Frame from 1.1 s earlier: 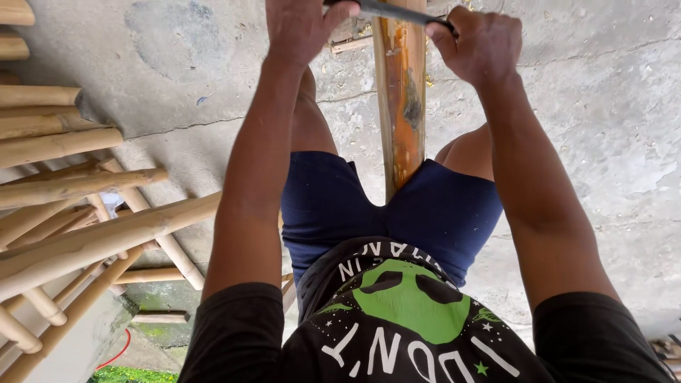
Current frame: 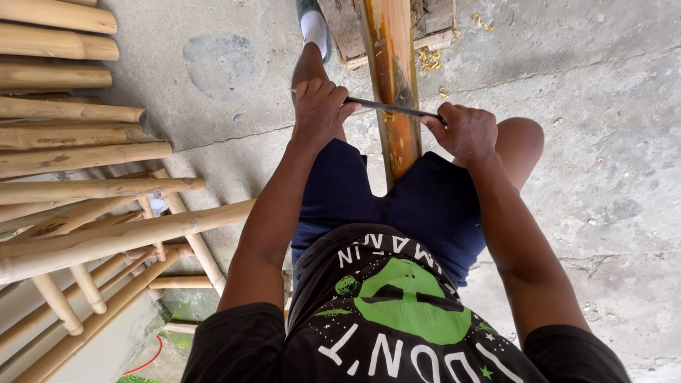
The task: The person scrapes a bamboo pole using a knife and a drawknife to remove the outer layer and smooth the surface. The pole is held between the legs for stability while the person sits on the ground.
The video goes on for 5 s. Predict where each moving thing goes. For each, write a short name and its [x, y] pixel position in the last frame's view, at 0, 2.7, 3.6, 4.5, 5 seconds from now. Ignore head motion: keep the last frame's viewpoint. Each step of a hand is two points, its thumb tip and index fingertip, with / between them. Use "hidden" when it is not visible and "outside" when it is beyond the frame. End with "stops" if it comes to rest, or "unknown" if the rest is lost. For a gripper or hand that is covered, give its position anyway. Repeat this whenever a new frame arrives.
curved machete with black handle: [413, 112] [406, 25] [403, 43] [415, 21] [412, 69]
left hand: [360, 104]/[344, 99] [383, 33]/[365, 28] [325, 24]/[310, 48] unknown
right hand: [421, 116]/[447, 122] [408, 37]/[436, 52] [446, 35]/[482, 27] [464, 9]/[481, 31] [464, 52]/[481, 80]

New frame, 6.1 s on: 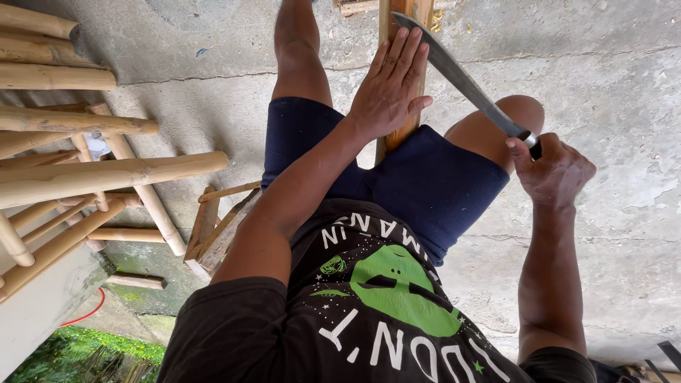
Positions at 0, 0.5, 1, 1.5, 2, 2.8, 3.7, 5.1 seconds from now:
curved machete with black handle: [476, 96] [474, 80] [483, 62] [485, 60] [480, 59] [473, 91] [492, 46] [494, 51]
left hand: [434, 99]/[424, 44] [436, 85]/[427, 29] [435, 63]/[425, 1] [434, 62]/outside [427, 59]/outside [424, 95]/[426, 33] unknown
right hand: [509, 143]/[540, 167] [521, 137]/[544, 158] [514, 119]/[542, 147] [516, 119]/[545, 148] [511, 117]/[541, 146] [510, 140]/[535, 166] [515, 98]/[536, 127] [526, 111]/[549, 136]

